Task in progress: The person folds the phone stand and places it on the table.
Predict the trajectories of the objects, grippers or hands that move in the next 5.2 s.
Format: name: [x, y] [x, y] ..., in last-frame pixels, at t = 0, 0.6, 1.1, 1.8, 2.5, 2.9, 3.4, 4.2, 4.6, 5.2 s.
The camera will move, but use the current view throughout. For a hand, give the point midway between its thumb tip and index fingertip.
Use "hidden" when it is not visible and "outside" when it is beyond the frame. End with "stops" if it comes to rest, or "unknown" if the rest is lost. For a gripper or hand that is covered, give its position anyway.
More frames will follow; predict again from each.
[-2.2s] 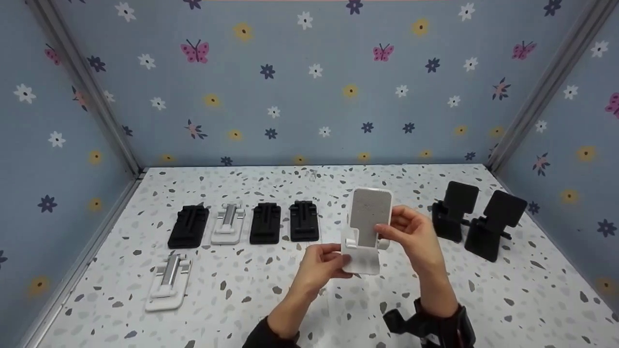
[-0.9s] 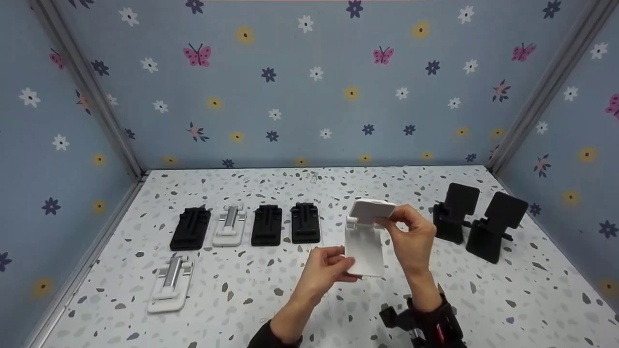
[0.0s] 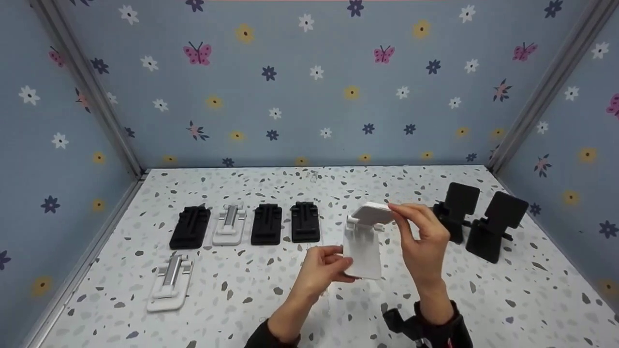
white folding phone stand: [365, 240] [359, 242] [353, 240] [353, 240] [354, 237] [355, 237] [359, 234] [357, 235] [349, 239] [288, 256]
left hand: [343, 249] [338, 248] [335, 244] [334, 241] [332, 241] [334, 241] [337, 236] [336, 240] [326, 243] [266, 263]
right hand: [384, 206] [377, 217] [366, 237] [361, 249] [366, 213] [355, 226] [359, 224] [357, 228] [356, 226] [420, 186]

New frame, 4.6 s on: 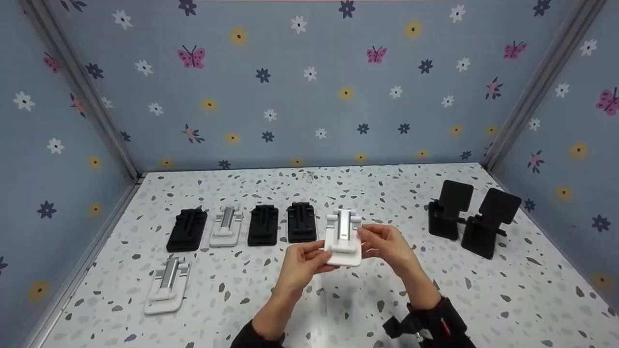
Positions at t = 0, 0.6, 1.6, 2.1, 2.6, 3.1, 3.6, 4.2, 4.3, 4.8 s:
white folding phone stand: [343, 238] [283, 256] [215, 275] stops
black folding phone stand: [449, 210] [449, 210] [449, 210] [437, 211] [428, 211] [397, 208] [376, 223] [357, 231] [356, 233] [351, 232]
left hand: [321, 242] [263, 263] [192, 285] [190, 288] [184, 293] [220, 260] [287, 242] [331, 245] stops
right hand: [351, 225] [414, 184] [455, 187] [451, 193] [440, 190] [411, 186] [392, 196] [374, 204] [372, 205] [360, 219]

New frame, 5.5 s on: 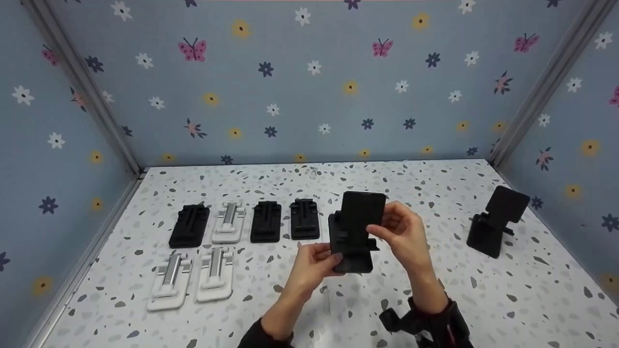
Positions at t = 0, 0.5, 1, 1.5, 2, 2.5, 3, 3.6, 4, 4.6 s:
black folding phone stand: [357, 232] [354, 232] [354, 235] [354, 235] [353, 237] [345, 240] [341, 238] [346, 237] [347, 237] [352, 238]
right hand: [363, 218] [361, 213] [363, 210] [367, 202] [368, 202] [360, 222] [352, 245] [366, 221] [359, 218] [354, 227]

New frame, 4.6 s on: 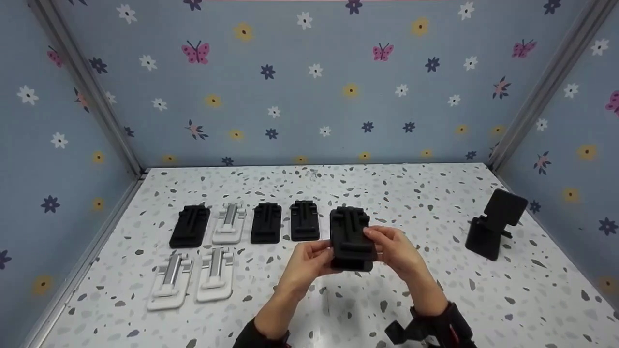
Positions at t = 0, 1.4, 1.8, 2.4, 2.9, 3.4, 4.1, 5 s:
black folding phone stand: [352, 239] [345, 247] [306, 266] [270, 271] [262, 273] stops
black folding phone stand: [495, 224] [495, 224] [495, 224] [495, 224] [497, 224] [495, 225] [459, 206] [382, 228]
left hand: [331, 241] [321, 252] [283, 271] [248, 277] [238, 280] [237, 280] [243, 265] [326, 254]
right hand: [354, 228] [368, 227] [451, 204] [517, 193] [510, 203] [507, 207] [468, 184] [393, 202]

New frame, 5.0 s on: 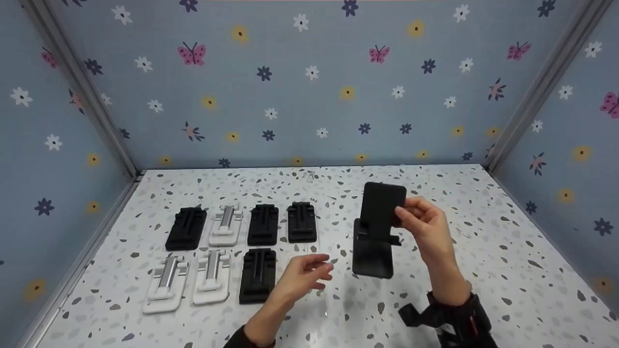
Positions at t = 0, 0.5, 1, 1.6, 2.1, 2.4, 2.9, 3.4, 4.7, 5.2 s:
black folding phone stand: [378, 230] [363, 239] [361, 242] [359, 241] [358, 242] [356, 241] [351, 241] [350, 246] [340, 244] [342, 242]
left hand: [323, 256] [343, 259] [341, 260] [340, 259] [341, 260] [339, 259] [336, 258] [334, 259] [324, 248] [325, 247]
right hand: [390, 204] [374, 213] [369, 223] [367, 221] [367, 218] [368, 209] [365, 193] [367, 207] [347, 252] [355, 220]

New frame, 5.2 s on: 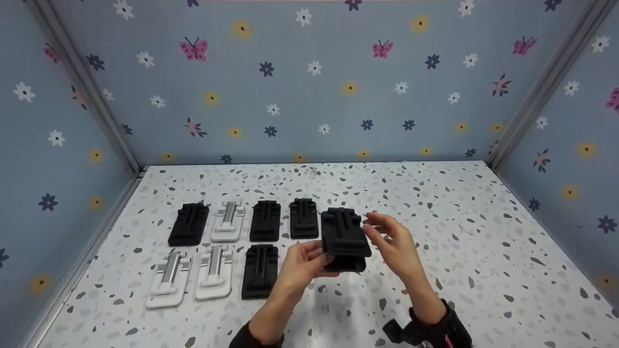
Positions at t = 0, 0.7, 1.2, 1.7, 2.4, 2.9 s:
left hand: [327, 243] [326, 241] [330, 241] [325, 244] [306, 228] unknown
right hand: [357, 217] [352, 227] [353, 226] [351, 229] [340, 234] unknown

